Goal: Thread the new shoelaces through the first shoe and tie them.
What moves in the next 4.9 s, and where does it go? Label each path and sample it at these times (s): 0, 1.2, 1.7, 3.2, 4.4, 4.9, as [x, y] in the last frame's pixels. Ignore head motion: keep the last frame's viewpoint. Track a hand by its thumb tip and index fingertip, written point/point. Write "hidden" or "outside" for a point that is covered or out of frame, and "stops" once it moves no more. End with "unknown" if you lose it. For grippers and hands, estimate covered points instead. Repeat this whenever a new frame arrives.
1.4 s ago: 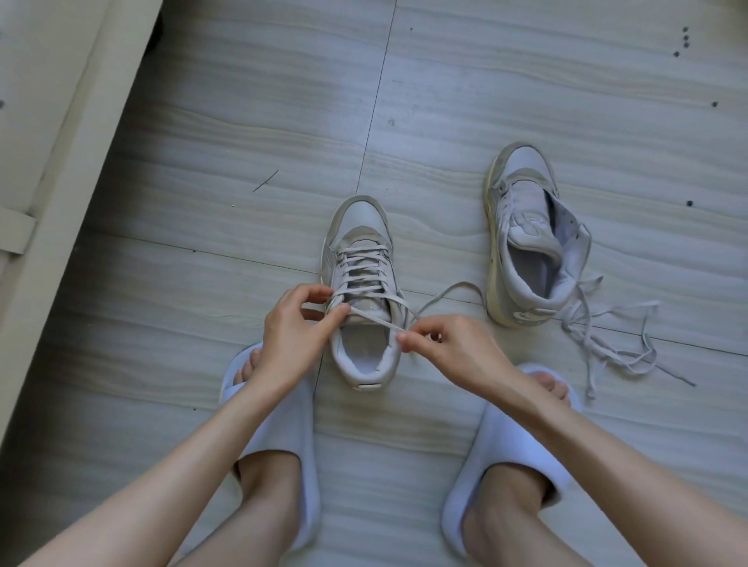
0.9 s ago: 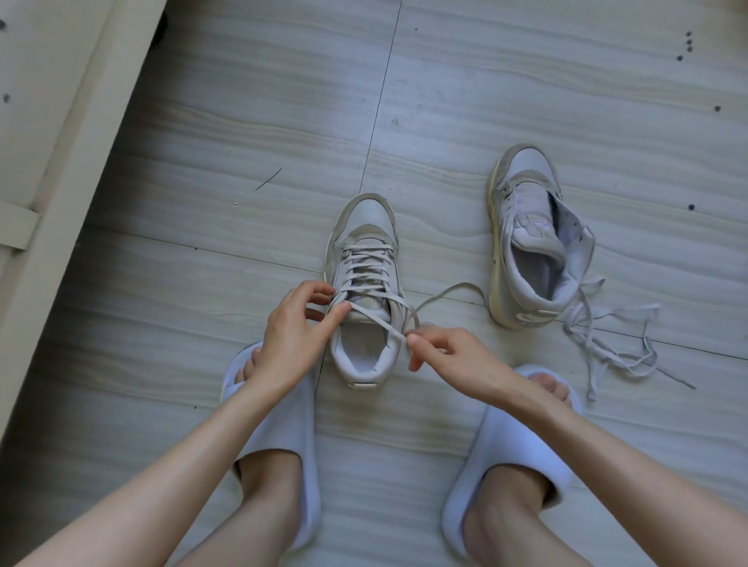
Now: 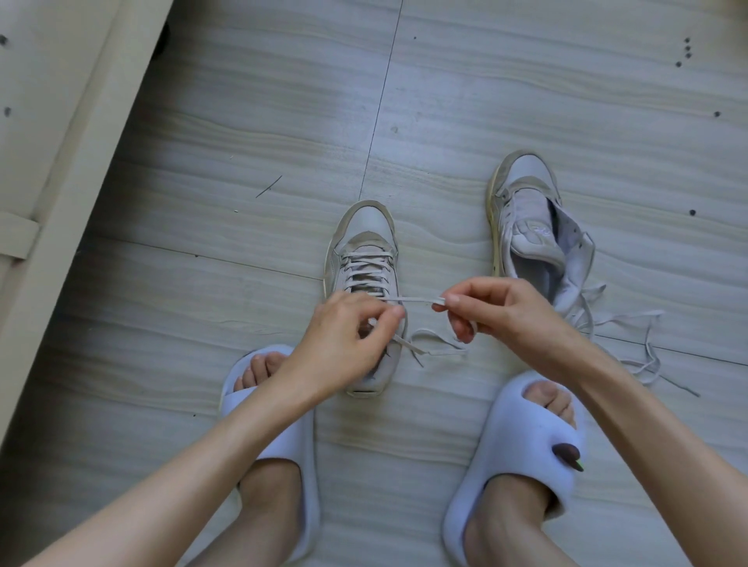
white and grey sneaker: [366, 286] [364, 299] [367, 298] [333, 290] stops
white flat shoelace: [392, 299] [373, 273] [379, 274] [368, 301] [349, 287] [325, 253]
left hand: [403, 306]/[399, 323] [297, 221]/[310, 215] [368, 297]/[372, 293] [314, 283]/[312, 291] [308, 274]/[292, 306] [425, 255]/[414, 235]
right hand: [441, 301]/[433, 311] [421, 310]/[443, 324] [423, 289]/[417, 299] [452, 287]/[436, 289] [405, 291]/[407, 310] [549, 240]/[542, 243]

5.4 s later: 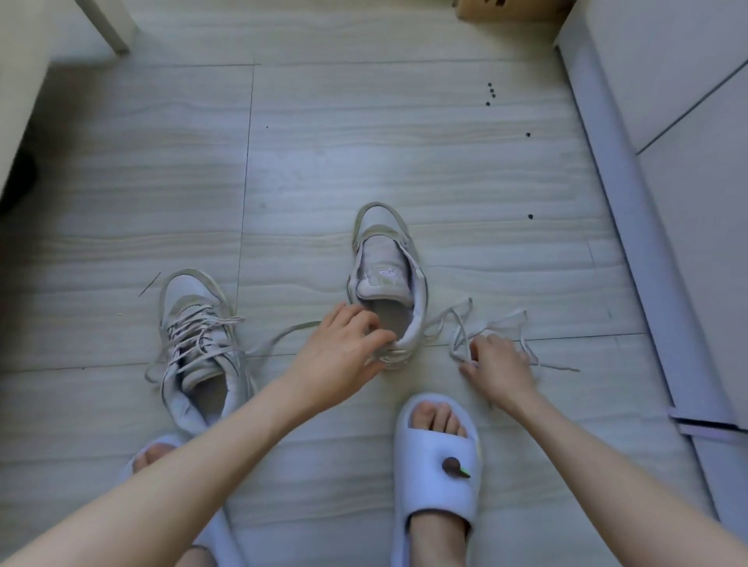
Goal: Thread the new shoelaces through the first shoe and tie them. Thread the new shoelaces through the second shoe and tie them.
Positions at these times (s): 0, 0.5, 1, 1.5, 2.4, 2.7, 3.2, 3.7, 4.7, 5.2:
white and grey sneaker: [387, 283] [364, 353] stops
left hand: [382, 362]/[382, 343] [361, 398]/[365, 386] unknown
right hand: [463, 360]/[475, 353] [475, 299]/[484, 313] unknown

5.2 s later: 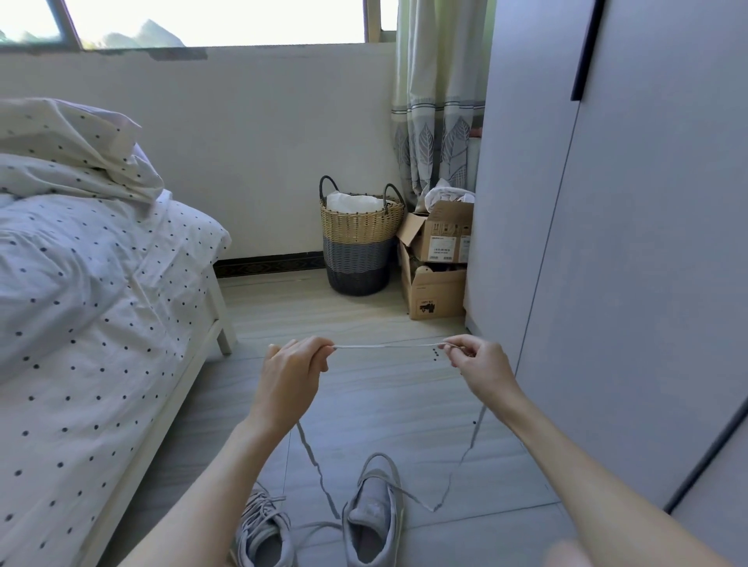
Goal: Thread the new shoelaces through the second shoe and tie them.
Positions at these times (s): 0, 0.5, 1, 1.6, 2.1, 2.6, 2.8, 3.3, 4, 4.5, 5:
white flat shoelace: [388, 346] [375, 348] [370, 336] [362, 348] [381, 389] [370, 336] [396, 323] [395, 382] [421, 401] [424, 408] [422, 389]
left hand: [327, 344]/[333, 351] [332, 344]/[342, 347] [307, 353]/[320, 356] [337, 348]/[341, 352] [328, 344]/[333, 345] [327, 347]/[331, 348] [320, 353]/[325, 355] [326, 357]/[329, 355] [347, 373]/[351, 375] [318, 362]/[323, 364] [329, 359]/[329, 366]
right hand: [446, 342]/[436, 345] [405, 347]/[397, 339] [411, 323]/[401, 333] [372, 342]/[359, 360] [374, 360]/[365, 393] [383, 326]/[383, 345] [424, 309]/[430, 321] [381, 368]/[375, 391] [403, 345]/[408, 361] [402, 355]/[397, 361] [404, 325]/[397, 331]

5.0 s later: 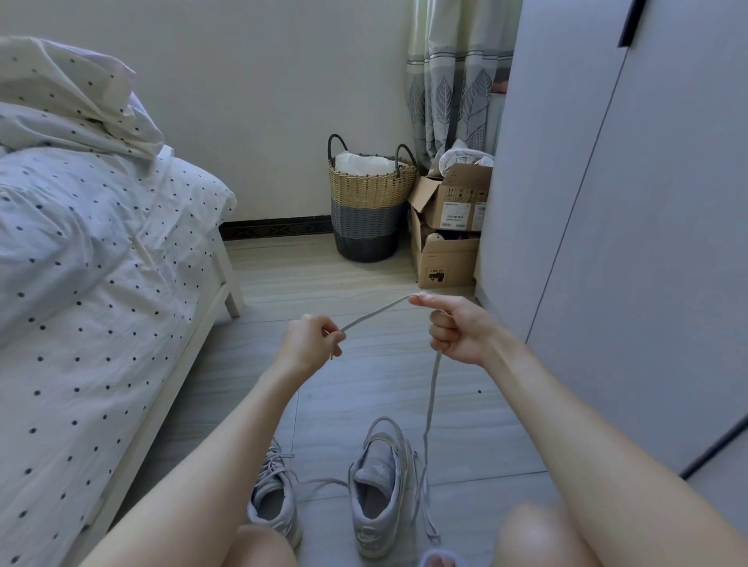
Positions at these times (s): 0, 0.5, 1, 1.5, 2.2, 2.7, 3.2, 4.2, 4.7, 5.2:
white and grey sneaker: [379, 486] [379, 486] [374, 478] [373, 517] [373, 520] [374, 524] [373, 523] [367, 517] [345, 498] [343, 491]
white flat shoelace: [435, 362] [397, 380] [388, 450] [379, 478] [372, 481] [373, 484] [372, 480] [411, 494] [431, 485] [429, 488]
left hand: [339, 329]/[339, 336] [337, 416]/[340, 414] [352, 460]/[349, 457] [344, 495]/[342, 492] [349, 491]/[344, 489] [346, 497]/[348, 491] [352, 498]/[355, 494] [342, 500]/[345, 489] [323, 474]/[324, 466] [318, 470]/[319, 461]
right hand: [418, 297]/[410, 303] [395, 378]/[397, 384] [388, 472]/[384, 460] [375, 494]/[374, 491] [361, 497]/[357, 498] [359, 501]/[357, 501] [359, 499]/[355, 500] [457, 482]/[453, 482] [508, 477]/[508, 476] [516, 478]/[519, 482]

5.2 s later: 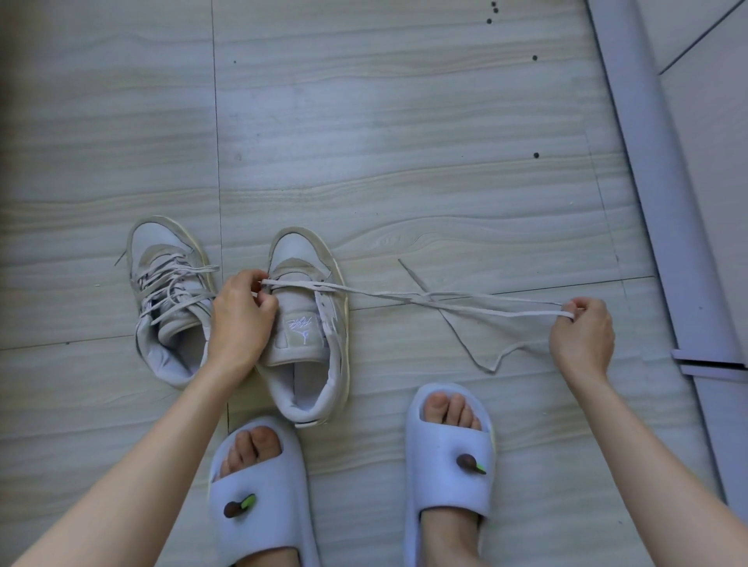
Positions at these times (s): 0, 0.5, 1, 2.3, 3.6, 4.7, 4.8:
white and grey sneaker: [304, 327] [295, 323] [295, 323] [295, 323] [295, 327] [280, 343] [280, 343]
white flat shoelace: [432, 299] [436, 293] [434, 291] [334, 266] [311, 259] [341, 286] [343, 286]
left hand: [261, 292]/[262, 274] [430, 295]/[438, 273] [440, 294]/[446, 278] [171, 232]/[162, 218] [313, 280]/[315, 274] [282, 275]/[282, 282] [284, 273]/[283, 278]
right hand: [576, 304]/[575, 304] [468, 246]/[448, 240] [456, 250]/[434, 244] [450, 268]/[439, 308] [333, 275]/[331, 282] [445, 301]/[447, 294] [441, 294]/[445, 292]

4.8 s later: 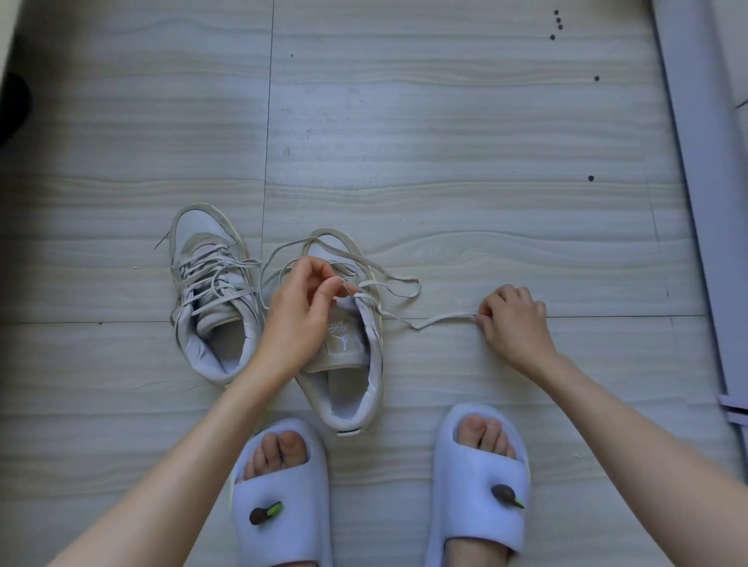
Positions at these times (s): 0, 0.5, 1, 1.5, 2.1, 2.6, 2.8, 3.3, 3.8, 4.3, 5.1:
white flat shoelace: [386, 295] [365, 267] hidden hidden hidden hidden hidden hidden hidden [583, 448] [425, 313]
left hand: [334, 276]/[335, 282] [315, 127]/[313, 134] unknown
right hand: [481, 312]/[484, 310] [475, 191]/[452, 161] unknown

